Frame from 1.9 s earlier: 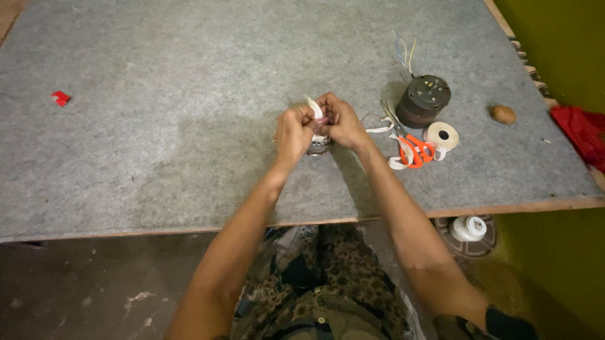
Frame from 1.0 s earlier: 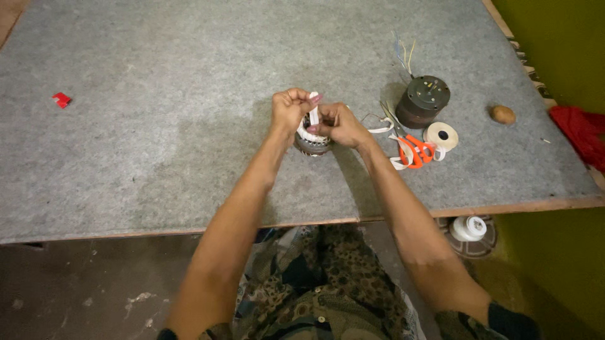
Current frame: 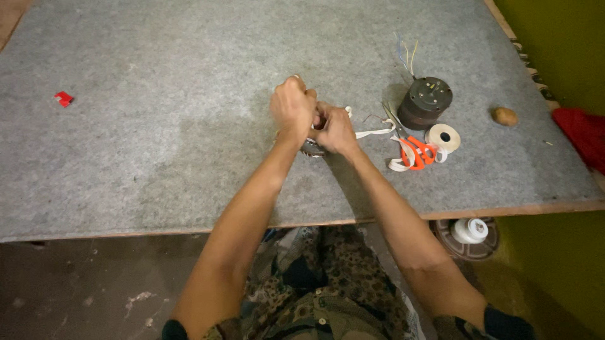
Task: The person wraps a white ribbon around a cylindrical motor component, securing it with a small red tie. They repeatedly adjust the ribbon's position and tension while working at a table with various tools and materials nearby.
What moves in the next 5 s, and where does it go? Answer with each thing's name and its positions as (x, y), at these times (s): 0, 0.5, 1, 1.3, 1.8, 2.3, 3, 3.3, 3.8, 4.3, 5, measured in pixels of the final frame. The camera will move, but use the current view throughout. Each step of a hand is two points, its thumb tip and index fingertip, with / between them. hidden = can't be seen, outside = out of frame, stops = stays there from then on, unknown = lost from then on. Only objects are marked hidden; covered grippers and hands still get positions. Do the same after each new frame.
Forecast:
white cloth ribbon: (364, 133) (362, 133) (361, 134) (361, 132) (317, 115) (321, 116) (322, 118) (321, 116) (321, 119) (320, 112) (333, 115)
left hand: (308, 92)/(301, 92) (311, 89)/(307, 89) (310, 89)/(305, 88) (322, 89)/(318, 89) (313, 144)/(304, 111) (319, 147)/(313, 117) (311, 141)/(311, 132) (312, 139)/(311, 130) (320, 130)/(314, 119) (317, 127)/(317, 124) (320, 130)/(315, 126)
right hand: (307, 129)/(319, 122) (309, 125)/(315, 114) (307, 124)/(317, 122) (316, 121)/(316, 118) (313, 120)/(320, 122) (321, 118)/(324, 117) (320, 117)/(322, 118) (320, 117)/(324, 120) (322, 107)/(323, 118) (315, 130)/(315, 114) (331, 96)/(332, 94)

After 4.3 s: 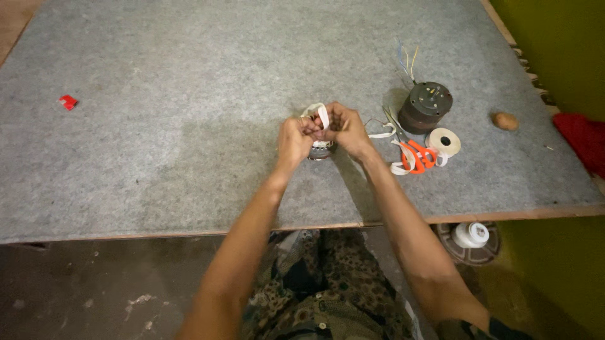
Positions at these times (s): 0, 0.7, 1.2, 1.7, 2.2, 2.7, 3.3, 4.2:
white cloth ribbon: (323, 115) (336, 118) (370, 120) (341, 159) (341, 158) (337, 129) (358, 65) (330, 193)
right hand: (318, 132)/(318, 117) (334, 100)/(335, 97) (427, 64)/(403, 61) (324, 123)/(325, 120) (327, 139)/(327, 133) (339, 137)/(345, 143) (405, 13)/(410, 6) (362, 110)/(372, 114)

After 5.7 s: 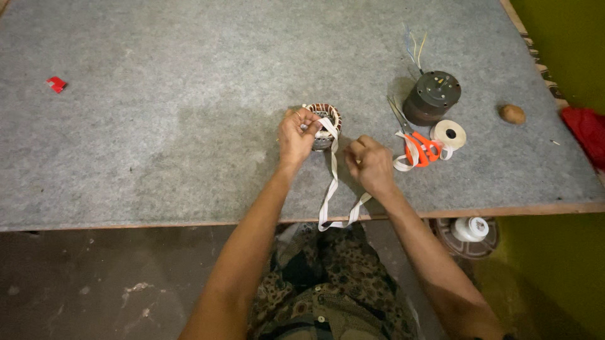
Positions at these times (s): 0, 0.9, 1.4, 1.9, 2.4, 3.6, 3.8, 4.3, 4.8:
white cloth ribbon: (332, 187) (330, 186) (330, 189) (325, 192) (326, 194) stops
right hand: (348, 157)/(350, 153) (338, 164)/(344, 163) (337, 161)/(341, 159) (327, 163)/(332, 151) (320, 165)/(331, 154) (321, 159)/(325, 159) (321, 162)/(324, 161) (320, 156)/(326, 155) (325, 149)/(327, 153)

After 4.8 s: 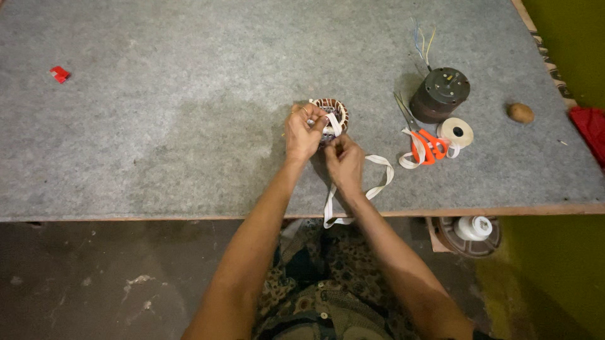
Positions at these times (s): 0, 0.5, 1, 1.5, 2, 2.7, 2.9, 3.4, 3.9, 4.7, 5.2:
right hand: (330, 146)/(332, 149) (336, 146)/(339, 152) (332, 150)/(336, 153) (335, 143)/(339, 147) (345, 144)/(348, 142) (330, 141)/(342, 125) (329, 142)/(341, 126) (331, 140)/(341, 127) (330, 139)/(342, 128) (339, 145)/(346, 134) (335, 154)/(337, 143)

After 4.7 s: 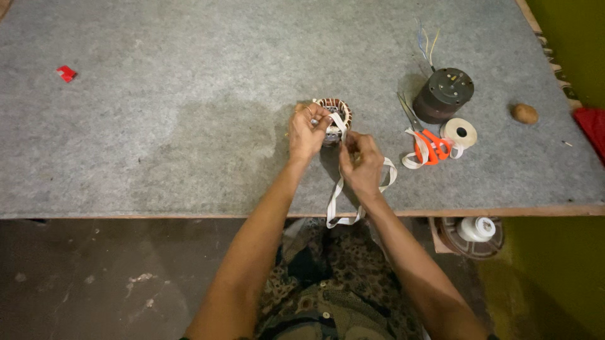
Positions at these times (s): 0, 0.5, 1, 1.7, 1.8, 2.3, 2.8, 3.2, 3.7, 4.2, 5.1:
white cloth ribbon: (337, 190) (335, 193) (336, 193) (337, 194) (336, 194) (336, 199) (337, 198) (337, 198) (337, 200) (334, 208) (337, 198)
right hand: (342, 145)/(348, 133) (337, 154)/(339, 142) (335, 139)/(344, 126) (333, 136)/(345, 126) (333, 138)/(343, 125) (343, 164)/(334, 148) (337, 149)/(338, 148) (334, 145)/(337, 145) (333, 143)/(336, 142) (333, 158)/(331, 139) (330, 143)/(335, 141)

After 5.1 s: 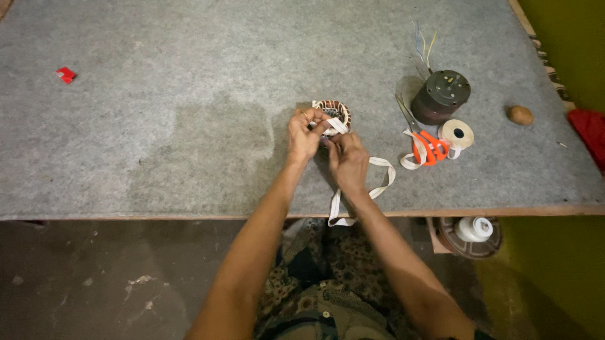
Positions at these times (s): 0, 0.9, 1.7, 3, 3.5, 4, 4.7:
white cloth ribbon: (337, 198) (336, 200) (341, 186) (342, 186) (342, 185) (343, 185) (342, 168)
right hand: (329, 144)/(334, 142) (331, 140)/(337, 142) (336, 115)/(334, 109) (336, 126)/(335, 121) (337, 124)/(331, 119) (330, 118)/(330, 112) (503, 17)/outside

